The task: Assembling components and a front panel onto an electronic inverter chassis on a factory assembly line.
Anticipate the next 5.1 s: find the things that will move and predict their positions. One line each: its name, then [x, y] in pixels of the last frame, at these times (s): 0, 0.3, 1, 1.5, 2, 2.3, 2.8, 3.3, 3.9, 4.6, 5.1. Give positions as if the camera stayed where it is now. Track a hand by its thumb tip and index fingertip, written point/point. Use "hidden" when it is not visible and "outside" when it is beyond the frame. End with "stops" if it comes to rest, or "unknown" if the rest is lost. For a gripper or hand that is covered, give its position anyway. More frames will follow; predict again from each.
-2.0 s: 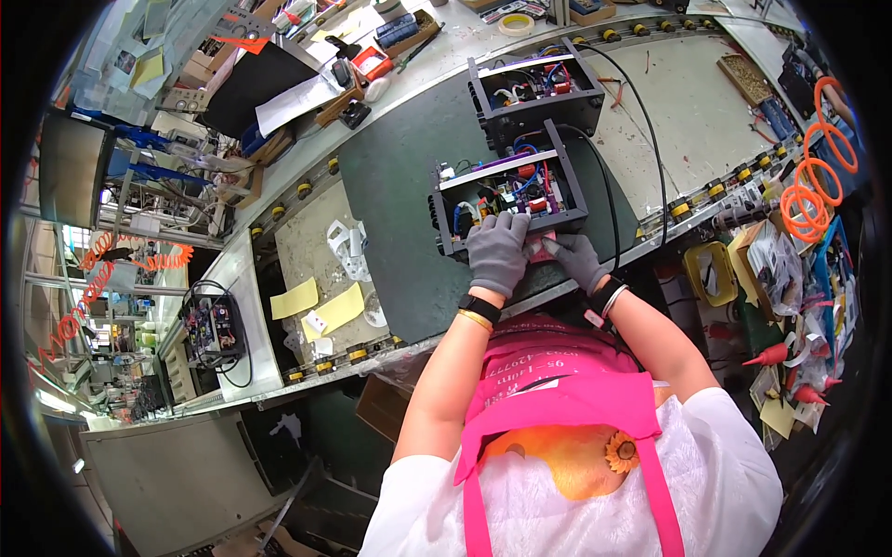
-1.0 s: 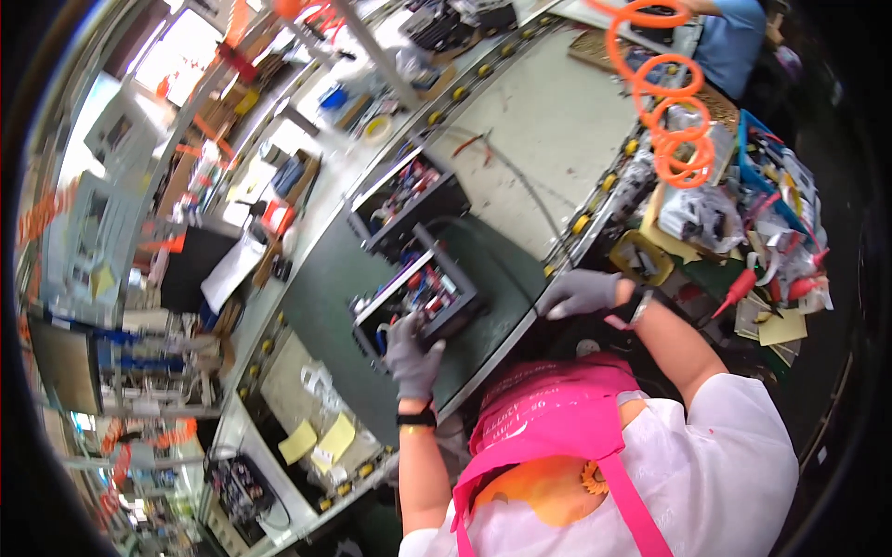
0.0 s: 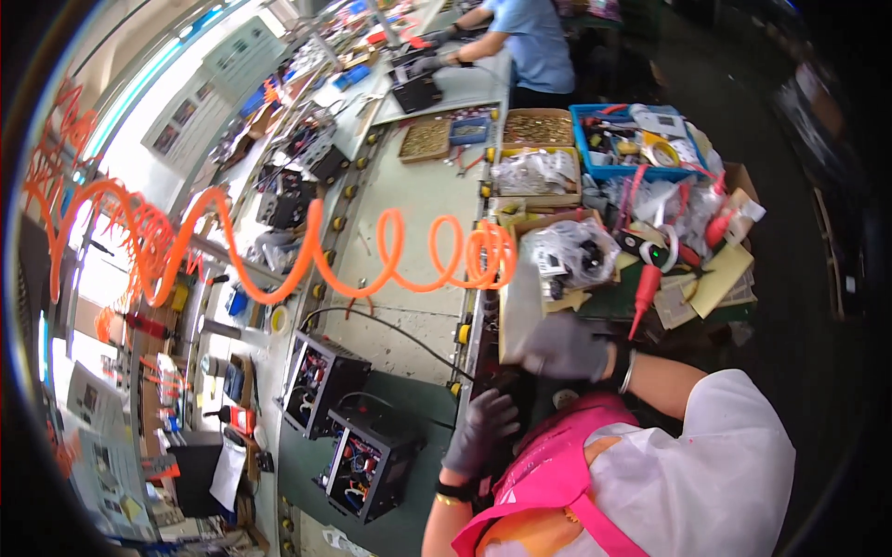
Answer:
black open inverter chassis: [368, 466] [368, 466] [368, 466] [368, 466] [368, 466] [368, 466] [366, 465] [391, 486] [395, 485] [400, 483] [369, 440]
yellow-backed strip of silver labels: [521, 309] [487, 405] [477, 457] [452, 479] [414, 518] [421, 508] [433, 496] [449, 520] [448, 519] [456, 519] [434, 472]
silver rectangular label: hidden hidden hidden hidden hidden [404, 451] [372, 357] [373, 379] [375, 378] [367, 379] hidden
left hand: [473, 407]/[499, 392] [481, 394]/[482, 382] [474, 448]/[461, 440] [448, 470]/[430, 454] [379, 487]/[396, 484] [385, 471]/[396, 466] [397, 469]/[397, 469] [420, 502]/[422, 504] [421, 502]/[422, 503] [432, 501]/[427, 502] [395, 444]/[382, 442]
right hand: [530, 361]/[527, 354] [500, 490]/[490, 485] [471, 446]/[456, 436] [443, 457]/[433, 451] [405, 425]/[400, 427] [402, 447]/[382, 436] [366, 363]/[364, 364] [364, 381]/[367, 380] [362, 380]/[368, 376] [361, 392]/[359, 394] [392, 414]/[413, 411]

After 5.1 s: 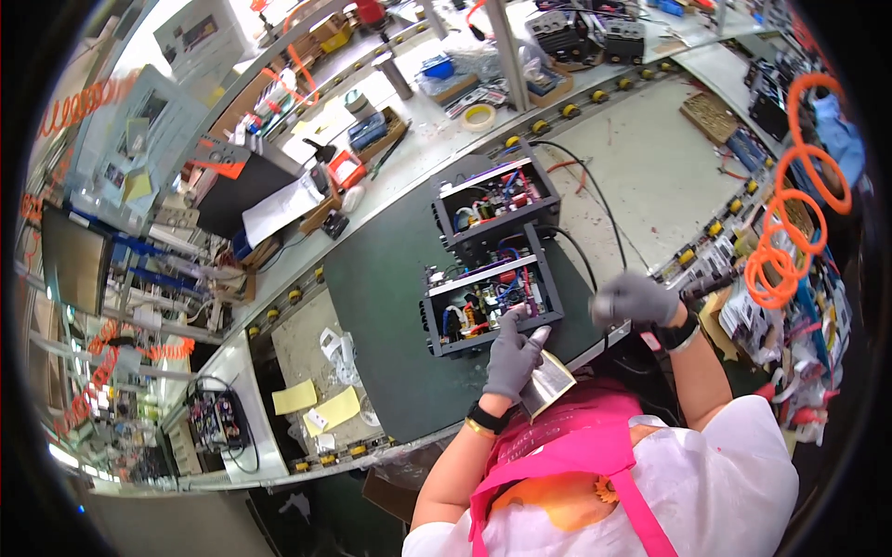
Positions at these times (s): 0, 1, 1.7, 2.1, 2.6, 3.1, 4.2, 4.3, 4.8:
black open inverter chassis: [489, 295] [482, 301] [509, 365] [505, 339] [488, 335] stops
black open inverter chassis: [495, 203] [495, 203] [495, 203] [495, 203] [495, 203] [523, 191] [500, 225] [500, 222] [489, 235]
yellow-backed strip of silver labels: [548, 384] [795, 313] hidden hidden hidden hidden hidden hidden hidden
left hand: [541, 329]/[523, 314] [434, 307]/[407, 289] [475, 425]/[447, 393] [485, 402]/[441, 375] [456, 397]/[417, 368] [371, 428]/[365, 427] [352, 425]/[346, 425] [343, 431]/[336, 429] [283, 443]/[282, 442]
right hand: [593, 309]/[601, 319] [789, 327]/[784, 328] [577, 376]/[578, 329] [580, 315]/[559, 280] [581, 238]/[567, 224] [556, 150]/[545, 121] [591, 211]/[570, 167] [596, 202]/[571, 166] [594, 196]/[572, 168]

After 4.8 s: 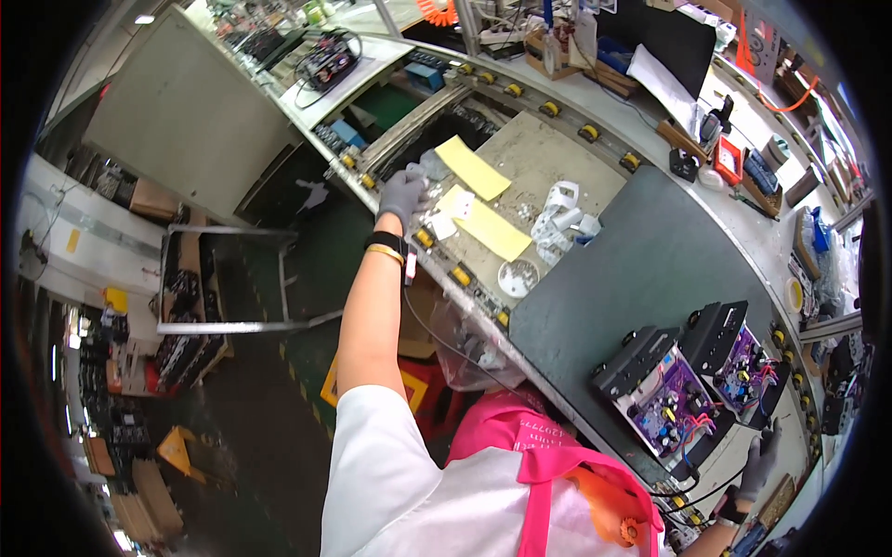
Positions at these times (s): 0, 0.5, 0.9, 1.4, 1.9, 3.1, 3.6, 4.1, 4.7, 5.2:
small white sticker sheet: [461, 205] [460, 208] [486, 203] [640, 372] [650, 444] [628, 420] [638, 437] [643, 439] [507, 329] [496, 206]
left hand: [423, 183]/[422, 179] [467, 226]/[447, 211] [491, 209]/[490, 200] [623, 386]/[648, 303] [639, 440]/[657, 421] [619, 429]/[638, 410] [636, 441]/[656, 422] [635, 442]/[654, 425] [499, 334]/[504, 313] [522, 278]/[511, 267]
right hand: [757, 444]/[777, 419] [733, 461]/[744, 444] [717, 349]/[727, 325] [645, 379]/[660, 342] [643, 458]/[664, 440] [683, 425]/[681, 423] [648, 456]/[661, 444] [693, 443]/[695, 437] [755, 363]/[756, 366] [721, 436]/[734, 420]

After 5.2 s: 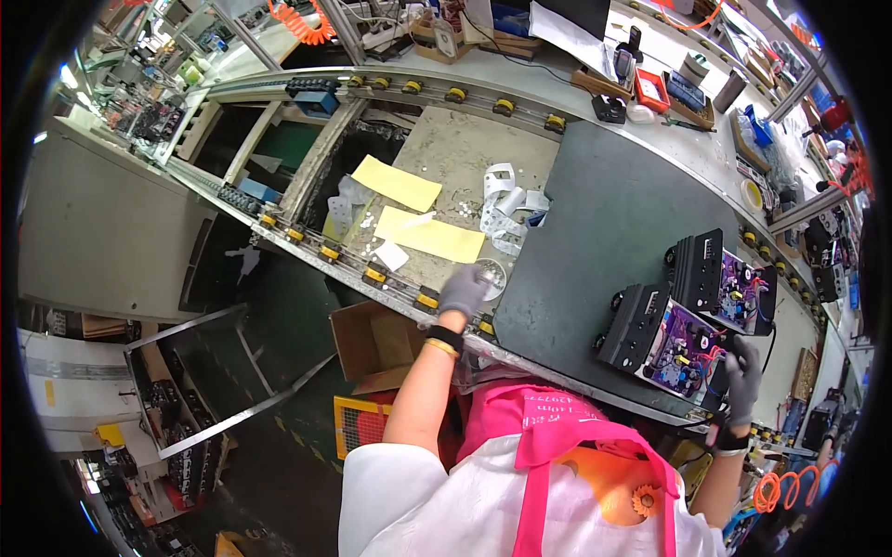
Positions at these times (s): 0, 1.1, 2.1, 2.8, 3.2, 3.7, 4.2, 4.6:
black open inverter chassis: [666, 347] [666, 347] [688, 366] [685, 364] [697, 360] stops
white sheet of red triangle stickers: hidden [561, 229] [555, 230] [555, 257] [597, 351] [558, 346] [564, 350] [557, 356]
left hand: [487, 278]/[471, 271] [554, 253]/[540, 234] [546, 245]/[538, 245] [539, 264]/[539, 267] [579, 349]/[587, 347] [546, 338]/[550, 328] [551, 340]/[555, 334] [550, 348]/[551, 340]
right hand: [733, 355]/[740, 337] [750, 387]/[753, 384] [743, 386]/[745, 385] [744, 380]/[750, 373] [637, 371]/[652, 350] [561, 354]/[558, 341] [573, 355]/[576, 350] [574, 365]/[577, 356]

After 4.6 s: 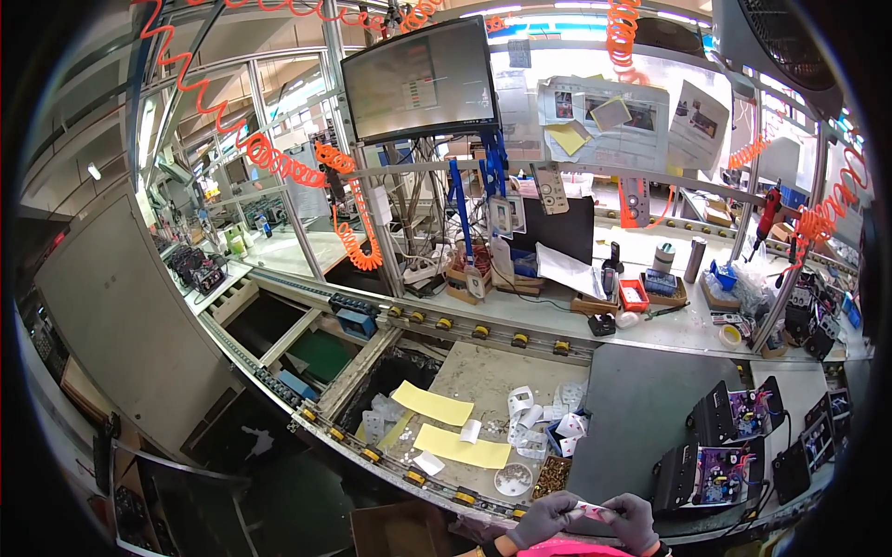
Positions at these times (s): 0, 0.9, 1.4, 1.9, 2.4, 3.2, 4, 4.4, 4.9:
white sheet of red triangle stickers: [588, 512] [586, 521] [586, 512] [609, 514] [613, 518] [605, 521] [632, 503] [614, 489] [596, 528]
small round red-triangle sticker: hidden [599, 501] [608, 498] [618, 495] [651, 510] [685, 523] hidden hidden hidden
left hand: [581, 510]/[581, 505] [579, 517]/[577, 513] [580, 514]/[580, 510] [599, 514]/[602, 513] [596, 517]/[596, 518] [596, 516]/[594, 517] [624, 497]/[620, 499] [603, 488]/[604, 489] [587, 533]/[587, 524]
right hand: [604, 513]/[606, 505] [600, 517]/[604, 495] [598, 516]/[601, 502] [614, 516]/[625, 492] [630, 533]/[639, 513] [699, 513]/[696, 513] [685, 545]/[686, 536] [767, 472]/[768, 464] [726, 453]/[728, 450]

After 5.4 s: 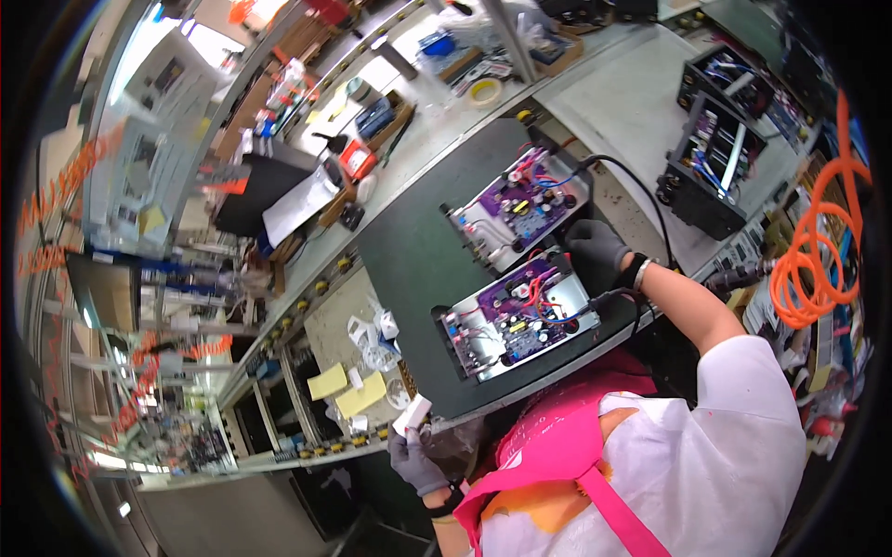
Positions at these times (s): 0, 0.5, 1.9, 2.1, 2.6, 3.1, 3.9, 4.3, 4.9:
black open inverter chassis: [517, 317] [517, 317] [536, 314] [535, 311] [565, 285] [562, 274] [546, 239] [547, 225] [543, 233]
black open inverter chassis: [520, 206] [520, 206] [528, 202] [528, 202] [448, 272] [445, 318] [443, 312] [441, 297] [436, 304]
white sheet of red triangle stickers: [413, 415] [385, 394] hidden hidden hidden hidden hidden [406, 386] [406, 386]
left hand: [409, 429]/[410, 422] [387, 398]/[384, 402] [454, 201]/[474, 204] [458, 197]/[475, 205] [448, 325]/[463, 323] [457, 365]/[457, 358] [476, 344]/[466, 335] [473, 363]/[452, 347] [490, 358]/[499, 352]
right hand: [573, 242]/[573, 233] [630, 228]/[624, 218] [590, 324]/[606, 305] [599, 313]/[605, 301] [595, 227]/[592, 223] [625, 262]/[629, 244] [573, 298]/[602, 258] [609, 280]/[621, 264] [597, 280]/[605, 277]

